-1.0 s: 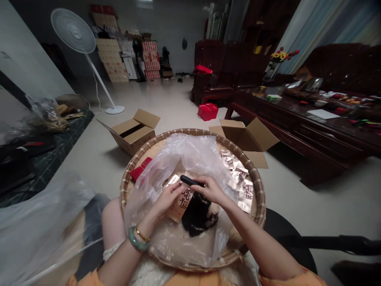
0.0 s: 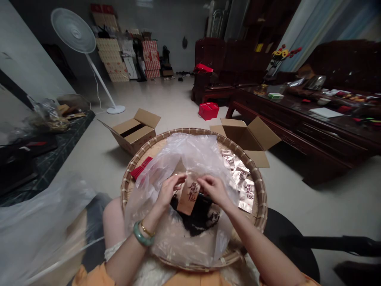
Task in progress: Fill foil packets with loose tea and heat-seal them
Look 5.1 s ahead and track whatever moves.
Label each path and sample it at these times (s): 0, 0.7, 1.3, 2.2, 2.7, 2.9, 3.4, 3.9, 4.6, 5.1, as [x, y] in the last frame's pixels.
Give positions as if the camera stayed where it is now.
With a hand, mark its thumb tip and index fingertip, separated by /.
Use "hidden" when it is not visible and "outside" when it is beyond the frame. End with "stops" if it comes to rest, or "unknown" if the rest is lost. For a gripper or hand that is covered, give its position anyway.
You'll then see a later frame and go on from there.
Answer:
rose-gold foil packet: hidden [176, 186] [175, 182] [183, 197] [185, 182] [186, 185] [184, 190] [184, 190] [185, 189] [182, 188]
left hand: [179, 176]/[184, 178] [173, 186]/[172, 188] [174, 176]/[171, 179] [177, 186]/[183, 188] [175, 188]/[180, 183] [175, 190]/[181, 184] [176, 185]/[179, 190] [172, 179]/[177, 179] [172, 182]/[170, 171] [181, 190]/[185, 177]
right hand: [199, 178]/[200, 184] [192, 191]/[190, 194] [186, 190]/[185, 181] [189, 185]/[185, 174] [193, 180]/[190, 184] [189, 189]/[187, 190] [190, 189]/[186, 196] [196, 187]/[194, 196] [197, 189]/[190, 191] [188, 181]/[175, 181]

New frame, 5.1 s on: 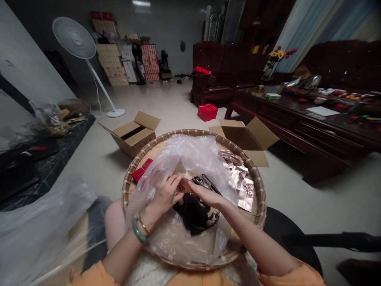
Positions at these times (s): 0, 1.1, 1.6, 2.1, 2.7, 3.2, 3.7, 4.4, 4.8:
rose-gold foil packet: [182, 188] [178, 188] [181, 190] [181, 197] [180, 198] [173, 191] [175, 197] [177, 199] [179, 200]
dark loose tea leaves: [195, 213] [193, 208] [200, 198] [192, 182] [188, 185] [192, 210] [191, 214] [183, 187] [197, 217]
left hand: [181, 191]/[184, 177] [173, 189]/[181, 176] [176, 190]/[182, 187] [186, 187]/[185, 189] [182, 189]/[183, 189] [173, 183]/[173, 184] [174, 191]/[174, 192] [177, 192]/[177, 191] [179, 189]/[181, 189]
right hand: [187, 181]/[175, 181] [194, 225]/[189, 221] [197, 202]/[197, 198] [187, 182]/[188, 178] [194, 180]/[185, 173] [183, 221]/[171, 202] [190, 212]/[184, 213] [184, 188]/[180, 183] [192, 189]/[192, 185]

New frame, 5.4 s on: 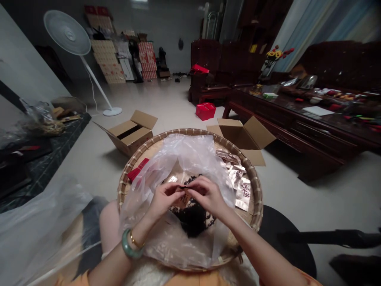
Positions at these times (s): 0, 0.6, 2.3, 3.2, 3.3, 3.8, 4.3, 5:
rose-gold foil packet: [181, 195] [177, 214] [182, 205] [180, 207] [179, 210] [177, 213] [177, 211] [177, 208]
left hand: [184, 191]/[184, 186] [183, 200]/[184, 200] [189, 217]/[188, 206] [185, 212]/[184, 202] [187, 211]/[185, 199] [190, 204]/[190, 199] [191, 207]/[188, 200] [188, 204]/[187, 198]
right hand: [188, 190]/[186, 187] [184, 213]/[184, 213] unknown

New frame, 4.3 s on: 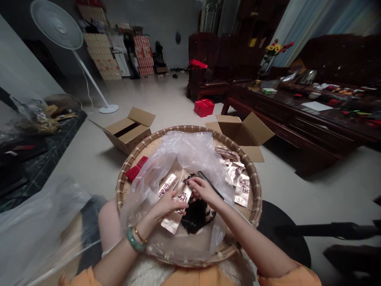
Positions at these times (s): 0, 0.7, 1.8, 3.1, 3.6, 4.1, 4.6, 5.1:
black handheld heat sealer: [209, 184] [209, 184] [201, 180] [188, 189] [188, 189] [189, 186] [200, 183] [209, 189]
rose-gold foil packet: [176, 210] [176, 207] [180, 209] [181, 210] [180, 210] [180, 206] [178, 200] [193, 188]
left hand: [191, 206]/[188, 199] [187, 203]/[186, 196] [189, 198]/[189, 198] [184, 187]/[184, 189] [184, 187]/[183, 190] [186, 186]/[185, 186] [181, 182]/[181, 185] [180, 178]/[184, 182]
right hand: [187, 182]/[187, 184] [184, 190]/[186, 191] [200, 190]/[197, 177] [188, 195]/[185, 192] [187, 195]/[185, 192] [187, 192]/[185, 189] [199, 186]/[198, 176] [206, 171]/[207, 176]

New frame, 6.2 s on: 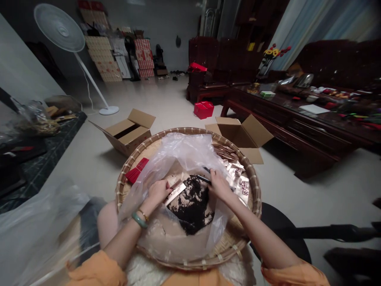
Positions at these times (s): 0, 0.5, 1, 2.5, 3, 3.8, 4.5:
black handheld heat sealer: [208, 176] [213, 174] [209, 175] [205, 176] [197, 177] [182, 217] [182, 217]
rose-gold foil packet: [175, 192] [163, 185] [163, 185] [184, 178] [174, 187] [177, 182] [178, 181]
left hand: [170, 190]/[168, 190] [156, 180]/[149, 168] [158, 175]/[150, 168] [183, 187]/[182, 186] [166, 188]/[164, 189] [172, 181]/[171, 171] [161, 172]/[166, 165]
right hand: [207, 183]/[210, 172] [216, 179]/[214, 173] [213, 182]/[210, 175] [202, 186]/[203, 172] [195, 186]/[195, 172] [183, 188]/[177, 188] [176, 183]/[179, 168]

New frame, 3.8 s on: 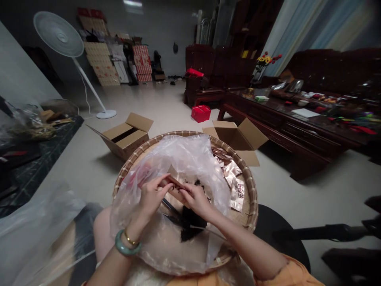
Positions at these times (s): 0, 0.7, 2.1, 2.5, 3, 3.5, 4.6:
rose-gold foil packet: [176, 184] [177, 184] [172, 207] [175, 203] [186, 186] [177, 185] [181, 191]
dark loose tea leaves: [193, 218] [193, 218] [193, 218] [193, 218] [193, 218] [193, 218] [195, 183]
left hand: [171, 183]/[170, 174] [159, 174]/[165, 167] [177, 184]/[175, 190] [192, 178]/[188, 186] [184, 196]/[189, 177] [178, 191]/[178, 180] [182, 198]/[182, 183]
right hand: [181, 190]/[175, 191] [175, 186]/[177, 171] [176, 210]/[178, 212] [177, 211]/[179, 207] [191, 182]/[182, 187] [199, 187]/[191, 184] [193, 189]/[189, 185]

